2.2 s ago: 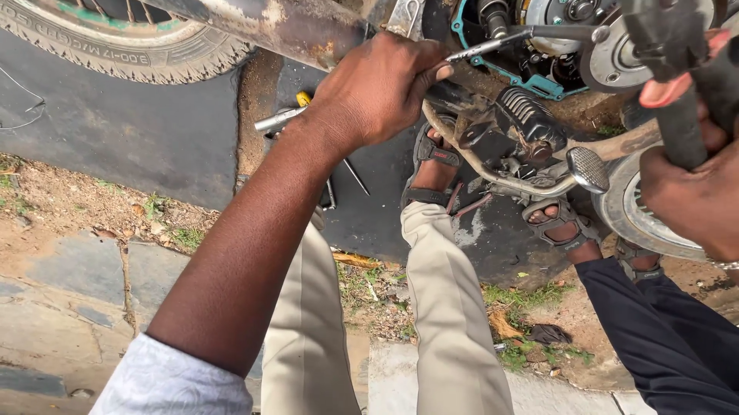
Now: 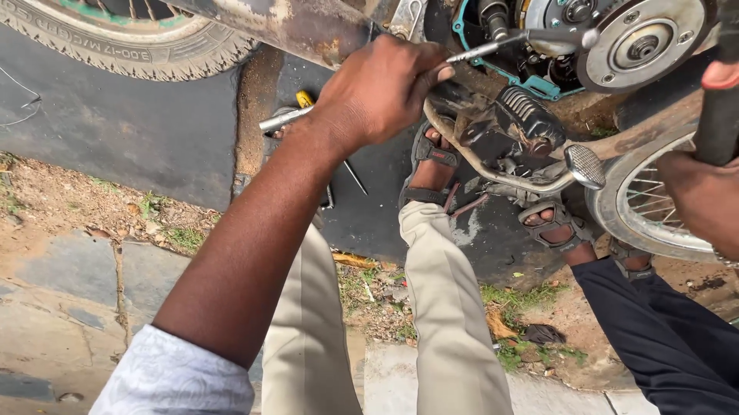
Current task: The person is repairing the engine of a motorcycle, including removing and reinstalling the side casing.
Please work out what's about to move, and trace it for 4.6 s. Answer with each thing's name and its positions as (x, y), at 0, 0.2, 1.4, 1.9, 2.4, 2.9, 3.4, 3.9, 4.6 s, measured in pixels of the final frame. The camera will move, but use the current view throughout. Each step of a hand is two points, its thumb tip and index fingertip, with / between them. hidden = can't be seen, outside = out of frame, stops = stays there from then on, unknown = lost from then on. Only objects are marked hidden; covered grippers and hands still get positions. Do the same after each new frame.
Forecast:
metal T-handle socket wrench: (456, 58) (450, 59) (453, 67) (452, 61) (454, 59) (387, 154) (368, 162) (510, 138) (510, 138)
black-handled combination pliers: hidden (692, 75) (713, 106) (676, 80) (649, 169) (624, 253) (489, 254) (522, 140) (587, 74)
left hand: (447, 72)/(444, 66) (443, 75)/(443, 64) (448, 77)/(442, 75) (449, 72)/(446, 65) (445, 68)/(443, 64) (402, 171)/(390, 154) (388, 176)/(389, 148) (483, 121)/(455, 157) (620, 83)/(589, 46)

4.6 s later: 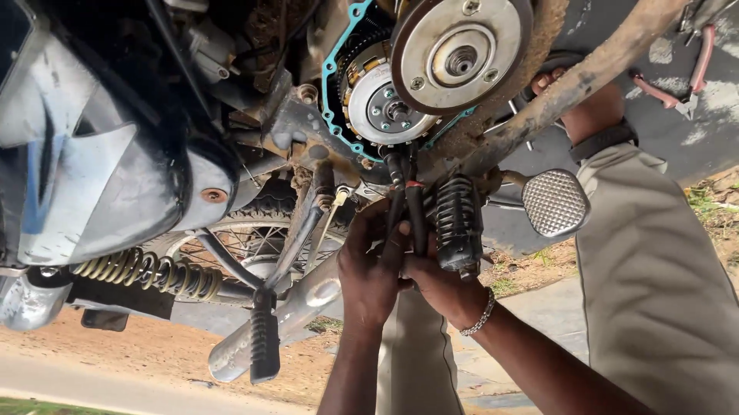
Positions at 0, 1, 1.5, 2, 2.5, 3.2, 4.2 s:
black-handled combination pliers: (410, 198) (411, 181) (404, 191) (404, 229) (409, 268) (673, 111) outside
dirty grey rag: (707, 12) (707, 12) (707, 12) (707, 12) (707, 12) (707, 12) outside
left hand: (404, 228)/(386, 204) (413, 209)/(403, 193) (414, 212)/(401, 201) (361, 252)/(358, 246) (366, 186)/(359, 171) (419, 256)/(410, 243) (531, 250)/(525, 252)
right hand: (400, 264)/(394, 206) (424, 219)/(409, 204) (420, 221)/(395, 207) (416, 297)/(418, 285) (436, 316)/(431, 282) (637, 163)/(679, 159) outside

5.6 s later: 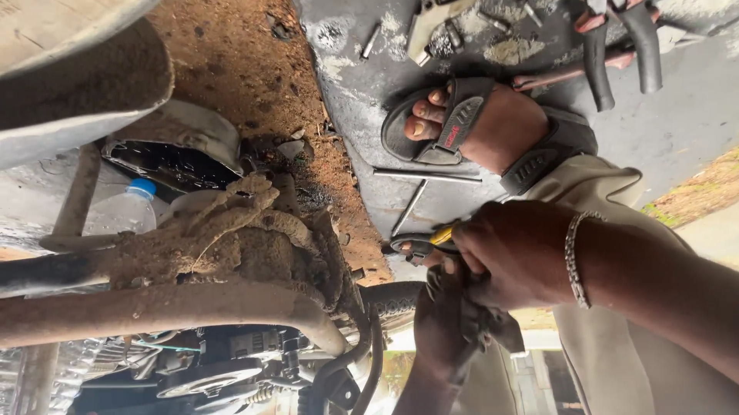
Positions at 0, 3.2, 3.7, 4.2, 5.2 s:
engine side casing with oily interior: (173, 150) (220, 118) (284, 119) (308, 62) (480, 92)
right hand: (479, 295)/(489, 270) (254, 114)/(257, 71) (311, 115)/(281, 44) (379, 122)/(360, 21) (598, 241)/(620, 140)

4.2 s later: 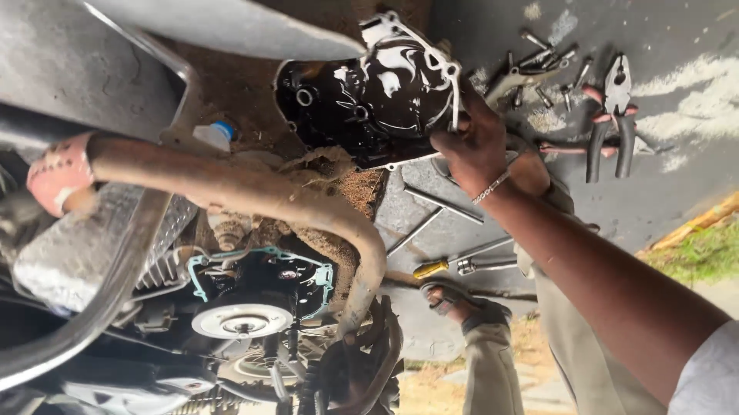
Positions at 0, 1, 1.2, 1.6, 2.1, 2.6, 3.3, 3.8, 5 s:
dirty grey rag: hidden hidden (452, 284) (563, 310) (508, 257) stops
engine side casing with oily interior: (369, 98) (524, 121) (692, 200) outside outside (305, 414) (268, 389) (267, 338) (266, 305)
right hand: (438, 136)/(444, 75) (579, 196)/(590, 144) outside (479, 211)/(486, 208) outside outside outside (324, 414)/(293, 401) (305, 370)/(288, 372)

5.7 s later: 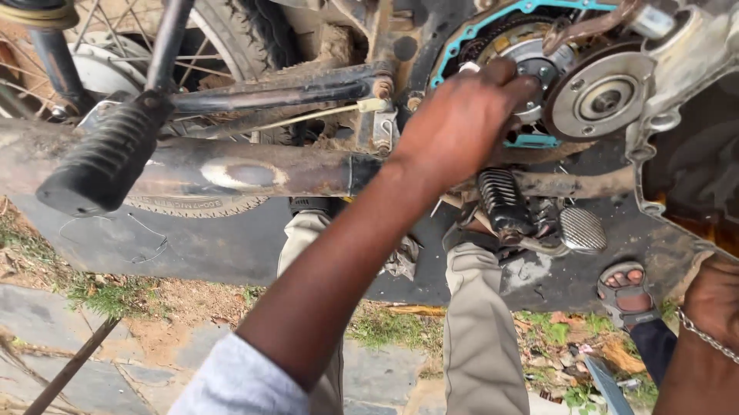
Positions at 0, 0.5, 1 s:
engine side casing with oily interior: (673, 120) (682, 127) (640, 101)
left hand: (492, 111)/(524, 81) (511, 119)/(496, 106) (471, 262)/(457, 261)

